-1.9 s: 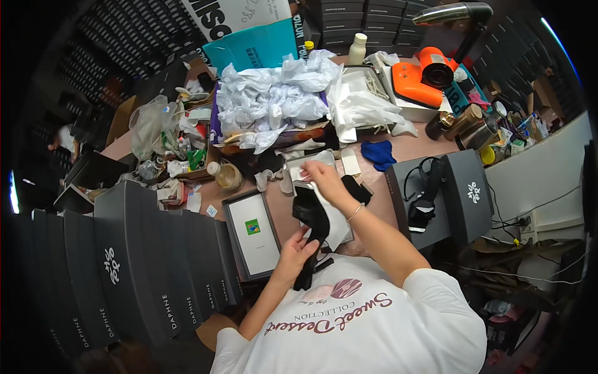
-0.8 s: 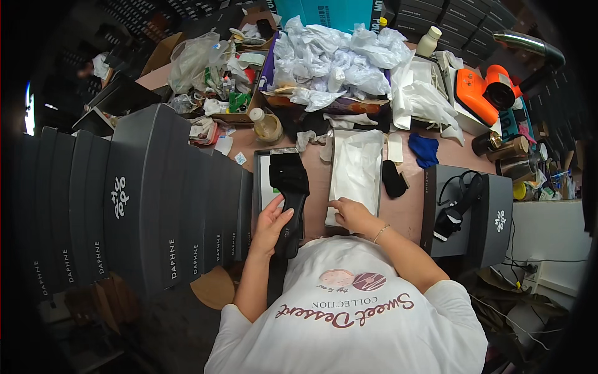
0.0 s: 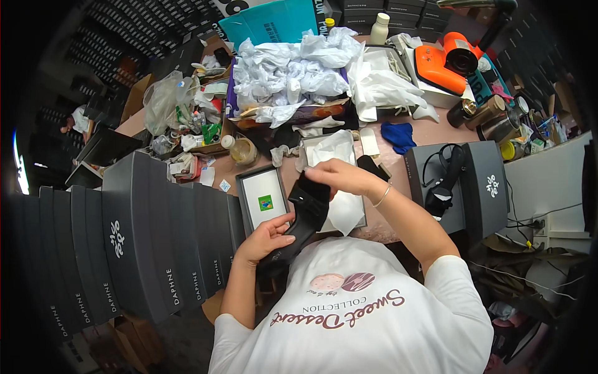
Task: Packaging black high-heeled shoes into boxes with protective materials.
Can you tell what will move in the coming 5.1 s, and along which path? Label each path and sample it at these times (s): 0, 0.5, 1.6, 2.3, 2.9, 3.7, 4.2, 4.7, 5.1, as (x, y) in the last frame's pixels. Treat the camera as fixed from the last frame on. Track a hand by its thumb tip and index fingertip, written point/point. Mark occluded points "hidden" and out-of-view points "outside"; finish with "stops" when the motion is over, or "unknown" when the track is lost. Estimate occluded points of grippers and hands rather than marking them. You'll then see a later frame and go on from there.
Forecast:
black high-heeled sandal: (301, 220) (285, 194) (317, 220) (318, 218) (318, 219) (315, 228) (317, 195) (298, 174) (304, 182)
small white foam insert: hidden hidden (321, 210) (319, 233) (329, 238) hidden hidden hidden hidden
left hand: (292, 237)/(296, 215) (274, 192)/(273, 179) (302, 201)/(322, 198) (316, 208)/(330, 206) (312, 206)/(324, 204) (311, 213)/(322, 212) (295, 183)/(307, 169) (299, 171)/(309, 160) (314, 184)/(326, 179)
right hand: (309, 174)/(314, 184) (333, 204)/(326, 204) (325, 217)/(321, 193) (337, 249)/(320, 229) (348, 250)/(335, 228) (325, 275)/(319, 248) (366, 200)/(334, 196) (377, 180)/(378, 163) (374, 176)/(379, 162)

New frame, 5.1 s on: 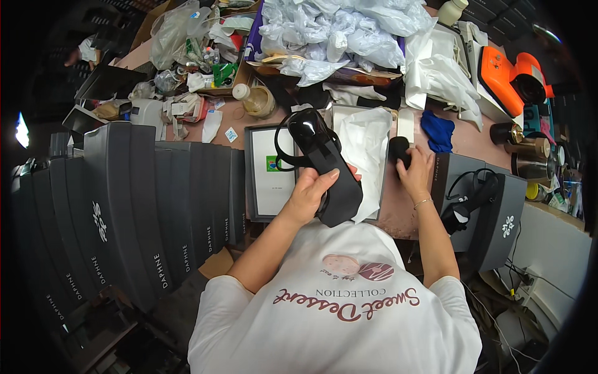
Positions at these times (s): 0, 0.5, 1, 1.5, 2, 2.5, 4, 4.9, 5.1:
black high-heeled sandal: (324, 165) (333, 202) (325, 215) (302, 206) (320, 211) (304, 209) (288, 207) stops
black high-heeled sandal: (470, 203) (470, 203) (470, 203) (470, 203) (470, 203) (470, 203) (381, 188) (360, 218) (363, 216)
black wiping cloth: (400, 151) (356, 183) (389, 135) (369, 161) (349, 199) (369, 166) (454, 193) (366, 199) (445, 181)
left hand: (336, 173)/(350, 168) (344, 219)/(350, 199) (329, 237)/(335, 227) (305, 228)/(317, 212) (322, 233)/(333, 221) (309, 229)/(316, 216) (392, 189)/(389, 180) (353, 218)/(354, 216) (356, 213)/(357, 207)
right hand: (398, 162)/(408, 150) (352, 191)/(341, 181) (401, 153)/(387, 140) (378, 176)/(365, 159) (348, 219)/(341, 202) (373, 181)/(367, 165) (458, 201)/(462, 186) (381, 212)/(373, 203) (438, 195)/(436, 183)

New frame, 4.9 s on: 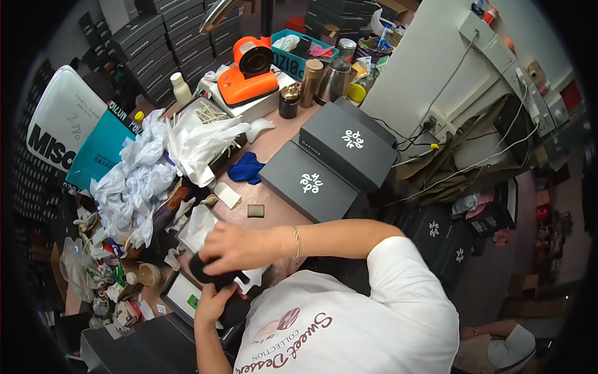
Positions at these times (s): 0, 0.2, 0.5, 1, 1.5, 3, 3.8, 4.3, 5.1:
black high-heeled sandal: (210, 315) (210, 315) (210, 315) (210, 315) (210, 315) (210, 315) (209, 317) (186, 319) (196, 301)
black high-heeled sandal: (227, 280) (228, 276) (215, 281) (228, 261) (215, 265) (228, 272) (230, 252) stops
black wiping cloth: (206, 268) (251, 197) (204, 221) (251, 184) (238, 185) (249, 263) (277, 244) (276, 255) (259, 284)
left hand: (234, 282)/(236, 280) (231, 278)/(232, 274) (200, 269)/(205, 258) (230, 257)/(232, 238) (187, 266)/(195, 240) (197, 274)/(217, 250) (227, 299)/(215, 289) (181, 314)/(173, 298) (172, 309)/(181, 279)
right hand: (226, 264)/(211, 266) (261, 209)/(249, 206) (219, 231)/(207, 225) (256, 193)/(242, 179) (240, 186)/(228, 178) (243, 268)/(224, 269) (254, 251)/(246, 246) (248, 265)/(240, 259) (257, 284)/(248, 285)

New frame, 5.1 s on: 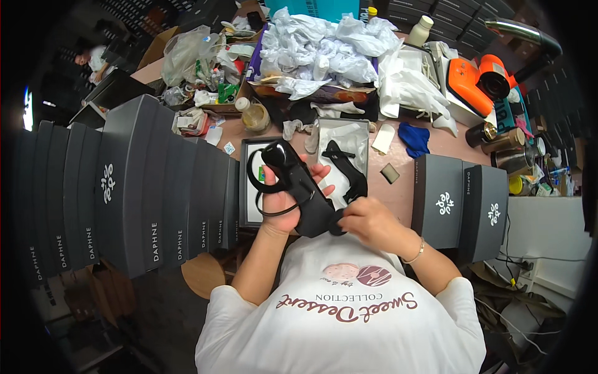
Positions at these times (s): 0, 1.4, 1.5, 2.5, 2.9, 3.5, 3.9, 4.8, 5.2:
black high-heeled sandal: (299, 187) (454, 208) stops
black high-heeled sandal: (348, 172) (348, 172) (348, 172) (325, 162) (336, 176) (417, 194) (419, 192) (377, 285) (372, 338)
black wiping cloth: (338, 223) (400, 167) stops
white fabric shoe bag: (341, 164) (344, 178) (354, 172) (354, 172) (354, 172) (395, 121) (416, 128) (395, 328) (376, 361)
left hand: (261, 167)/(303, 156) (343, 133)/(343, 118) (341, 136)/(341, 121) (323, 166)/(324, 150) (331, 188)/(327, 172) (342, 86)/(343, 98) (352, 135)/(352, 110) (352, 281)/(374, 283) (374, 296)/(377, 294)
right hand: (350, 226)/(344, 219) (446, 223)/(460, 203) (394, 203)/(404, 179) (349, 231)/(339, 233) (326, 215)/(341, 173) (436, 205)/(416, 193) (447, 205)/(424, 186) (376, 305)/(384, 277) (386, 357)/(378, 338)

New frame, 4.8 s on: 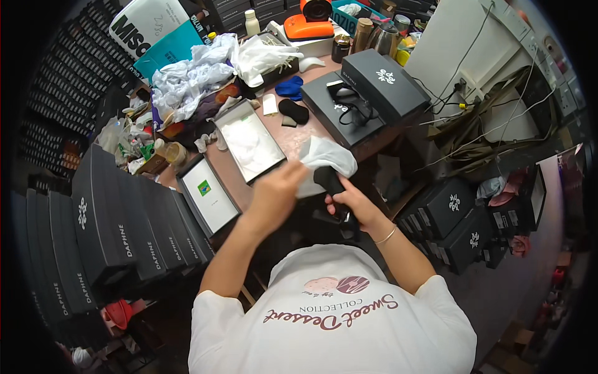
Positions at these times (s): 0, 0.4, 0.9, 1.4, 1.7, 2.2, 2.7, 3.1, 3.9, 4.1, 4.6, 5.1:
black high-heeled sandal: (335, 192) (380, 241) (379, 218) (386, 220) (376, 216) (285, 171) (340, 169) (342, 125) (325, 118) (325, 111) (328, 97) (254, 168)
white fabric shoe bag: (327, 159) (384, 230) (415, 245) (409, 263) (395, 263) (258, 191) (295, 146) (307, 98) (276, 96) (279, 87) (266, 69) (215, 137)
white fabric shoe bag: (249, 143) (249, 143) (249, 143) (249, 143) (249, 143) (249, 143) (249, 143) (249, 143) (249, 143) (249, 143) (177, 103) (217, 188)
open gray shoebox: (249, 142) (249, 142) (249, 142) (249, 142) (249, 142) (249, 142) (249, 142) (252, 136) (239, 117) (251, 146) (244, 150) (244, 150)
left hand: (290, 184)/(305, 169) (335, 195)/(338, 194) (407, 263)/(420, 253) (412, 274)/(419, 267) (410, 288)/(420, 271) (307, 198)/(299, 184) (315, 194)/(316, 166) (256, 162)/(253, 165) (237, 127)/(238, 130) (272, 185)/(272, 180) (159, 138)/(153, 127) (263, 196)/(261, 202)
right hand: (335, 194)/(328, 175) (406, 240)/(379, 231) (400, 224)/(386, 220) (382, 228)/(372, 218) (372, 237)/(361, 225) (340, 224)/(329, 207) (342, 181)/(333, 180) (347, 137)/(337, 137) (324, 125)/(317, 126) (324, 121)/(319, 122) (322, 106)/(314, 107) (263, 184)/(263, 168)

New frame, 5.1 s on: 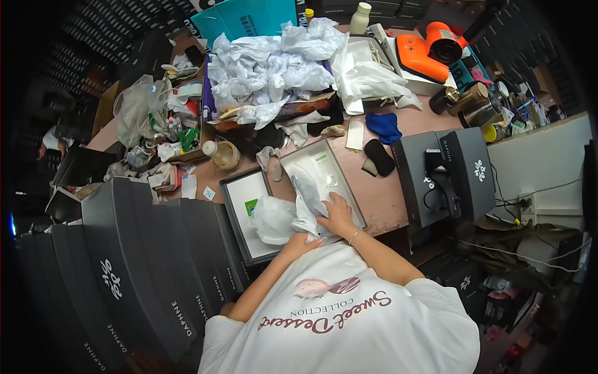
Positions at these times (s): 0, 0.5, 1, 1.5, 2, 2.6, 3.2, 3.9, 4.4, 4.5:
black high-heeled sandal: (442, 184) (442, 184) (442, 184) (442, 184) (441, 181) (349, 219) (353, 221) (352, 185) (360, 180) (360, 181)
black high-heeled sandal: (313, 194) (323, 194) (322, 190) (329, 210) (323, 204) stops
white fabric shoe bag: (311, 198) (304, 198) (317, 197) (323, 230) (385, 224) stops
white fabric shoe bag: (275, 220) (281, 220) (271, 206) (279, 198) (295, 218) (307, 185) (311, 185) (356, 183) (365, 181) (366, 183)
left hand: (321, 241)/(314, 240) (324, 239)/(322, 230) (300, 229)/(287, 229) (284, 206)/(282, 201) (265, 207)/(268, 200) (315, 202)/(313, 194) (321, 209)/(318, 203) (363, 245)/(377, 235) (368, 249)/(383, 238) (372, 261)/(389, 246)
right hand: (320, 220)/(325, 201) (337, 207)/(338, 195) (325, 209)/(325, 196) (317, 203)/(320, 194) (430, 200)/(444, 174) (347, 205)/(331, 196) (368, 209)/(341, 203) (346, 199)/(339, 180) (337, 187)/(342, 158) (337, 180)/(343, 152)

